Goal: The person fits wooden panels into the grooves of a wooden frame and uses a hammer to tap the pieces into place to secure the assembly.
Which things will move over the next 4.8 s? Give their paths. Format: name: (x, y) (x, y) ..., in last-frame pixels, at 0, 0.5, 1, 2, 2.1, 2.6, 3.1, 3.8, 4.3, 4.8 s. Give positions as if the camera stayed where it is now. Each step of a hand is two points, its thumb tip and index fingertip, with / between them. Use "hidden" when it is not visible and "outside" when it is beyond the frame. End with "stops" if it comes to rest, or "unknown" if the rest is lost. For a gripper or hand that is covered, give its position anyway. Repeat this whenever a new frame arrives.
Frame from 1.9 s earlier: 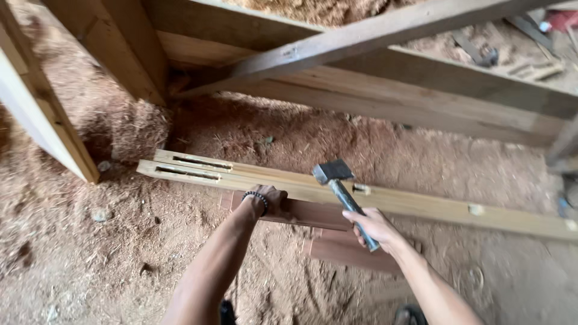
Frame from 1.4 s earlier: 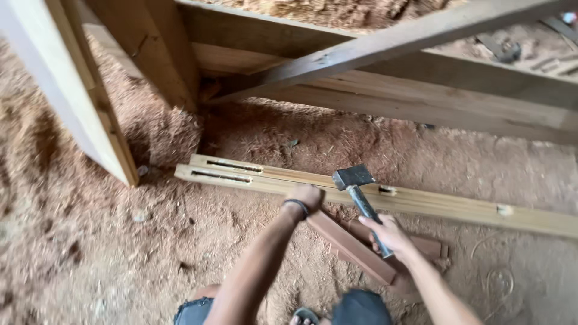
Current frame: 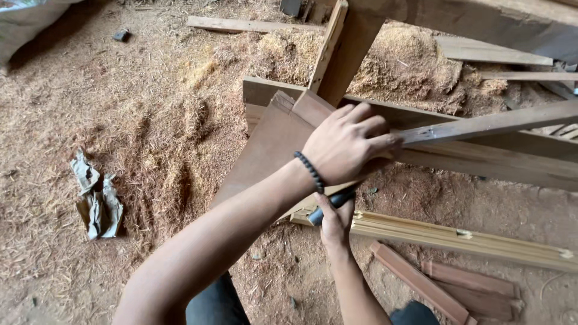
metal-headed hammer: (339, 199) (357, 199) (324, 275) (360, 249) (362, 251) (362, 263) (366, 252) (328, 266) (325, 269) (325, 270)
wide two-tone board with tenons: (275, 153) (319, 164) (339, 139) (332, 126) (334, 125) (325, 122) (344, 121) (360, 123) (320, 125) (315, 131)
left hand: (395, 166)/(396, 149) (309, 150)/(291, 134) (310, 130)/(294, 131) (298, 78)/(306, 84) (296, 76)/(293, 106) (288, 68)/(300, 70) (304, 136)/(306, 142) (325, 121)/(319, 124) (283, 126)/(286, 133) (286, 131)/(278, 131)
right hand: (314, 192)/(334, 184) (332, 195)/(348, 186) (316, 299)/(322, 291) (350, 245)/(345, 250) (358, 251)/(346, 250) (363, 261)/(349, 250) (370, 248)/(356, 252) (317, 265)/(321, 274) (312, 280)/(316, 280) (314, 282)/(318, 281)

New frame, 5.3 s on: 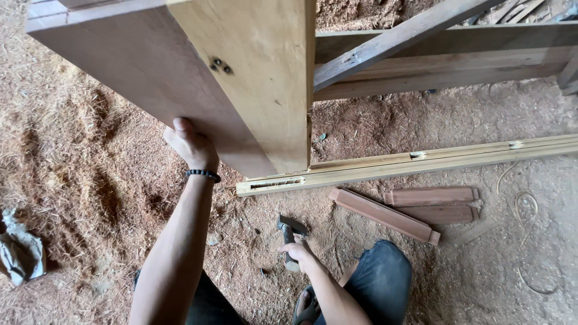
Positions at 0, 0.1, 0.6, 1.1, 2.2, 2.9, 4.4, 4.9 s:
metal-headed hammer: (288, 236) (287, 238) (295, 224) (311, 184) hidden hidden hidden hidden
wide two-tone board with tenons: (230, 99) (244, 96) (303, 82) (309, 76) (301, 79) (305, 84) (300, 95) (300, 94)
left hand: (176, 124)/(189, 139) (193, 120)/(205, 129) (255, 98)/(256, 92) (275, 33)/(262, 32) (278, 38)/(258, 35) (286, 42)/(262, 52) (274, 62)/(251, 50) (271, 57)/(250, 48)
right hand: (279, 256)/(284, 247) (276, 255)/(285, 246) (289, 243)/(292, 246) (300, 208)/(307, 202) unknown

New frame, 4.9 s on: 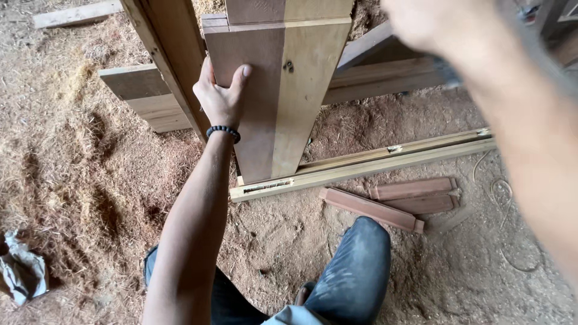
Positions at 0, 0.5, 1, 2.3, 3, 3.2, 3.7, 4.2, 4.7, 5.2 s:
metal-headed hammer: hidden outside outside outside (355, 129) (283, 189) (227, 193) (221, 213) (222, 189) (224, 186)
left hand: (248, 68)/(230, 62) (244, 68)/(228, 64) (246, 66)/(232, 63) (251, 76)/(229, 78) (238, 79)/(227, 83) (244, 74)/(226, 73) (255, 91)/(232, 86) (253, 92)/(226, 91) (249, 92)/(219, 92) (243, 94)/(221, 84)

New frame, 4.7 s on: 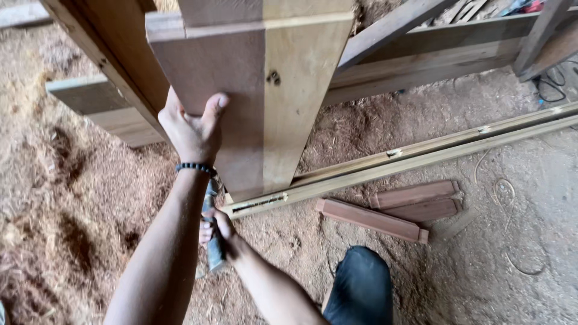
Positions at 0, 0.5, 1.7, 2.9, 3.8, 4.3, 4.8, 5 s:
metal-headed hammer: (210, 208) (213, 202) (261, 244) (279, 209) hidden hidden hidden hidden
wide two-tone board with tenons: (264, 107) (266, 107) (259, 78) (244, 108) hidden hidden hidden hidden
left hand: (237, 95)/(201, 96) (230, 98)/(204, 86) (232, 80)/(202, 52) (219, 276)/(224, 291) outside unknown
right hand: (199, 215)/(207, 223) (202, 207)/(205, 219) (256, 261)/(264, 253) outside outside unknown

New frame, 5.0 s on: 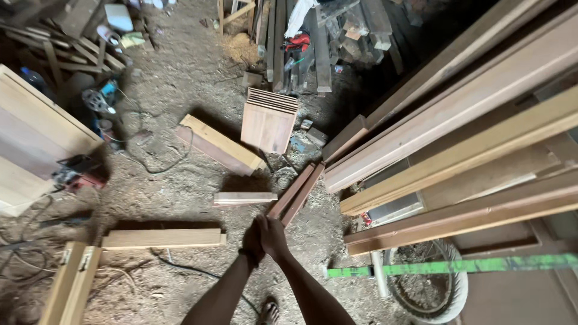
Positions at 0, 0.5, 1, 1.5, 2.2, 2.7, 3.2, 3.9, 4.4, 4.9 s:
stack of raised wooden panels: (267, 125) (267, 125) (267, 125) (267, 125) (269, 136) (270, 128) (271, 141) (272, 142) (270, 149) (239, 142)
left hand: (276, 215)/(272, 217) (262, 123)/(246, 111) (267, 136)/(252, 122) (268, 132)/(265, 116) (260, 136)/(261, 130) (268, 133)/(263, 121) (253, 128)/(245, 140) (253, 136)/(250, 143) (258, 142)/(240, 153) (227, 145)/(205, 150)
right hand: (259, 216)/(258, 229) (262, 143)/(269, 121) (274, 131)/(280, 118) (276, 131)/(277, 118) (275, 142)/(274, 132) (277, 136)/(278, 122) (287, 136)/(291, 141) (285, 130)/(291, 140) (294, 143)/(293, 149) (271, 131)/(270, 138)

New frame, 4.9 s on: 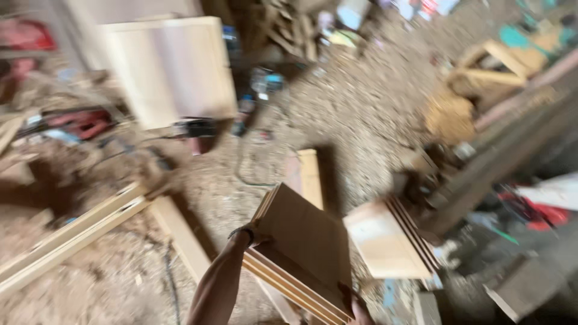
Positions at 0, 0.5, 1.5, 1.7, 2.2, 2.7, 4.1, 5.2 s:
stack of raised wooden panels: (300, 253) (108, 320) outside outside outside outside outside outside
left hand: (278, 249)/(262, 223) outside outside outside outside outside outside outside
right hand: (342, 290)/(336, 290) (175, 317)/(173, 304) outside outside outside outside outside outside

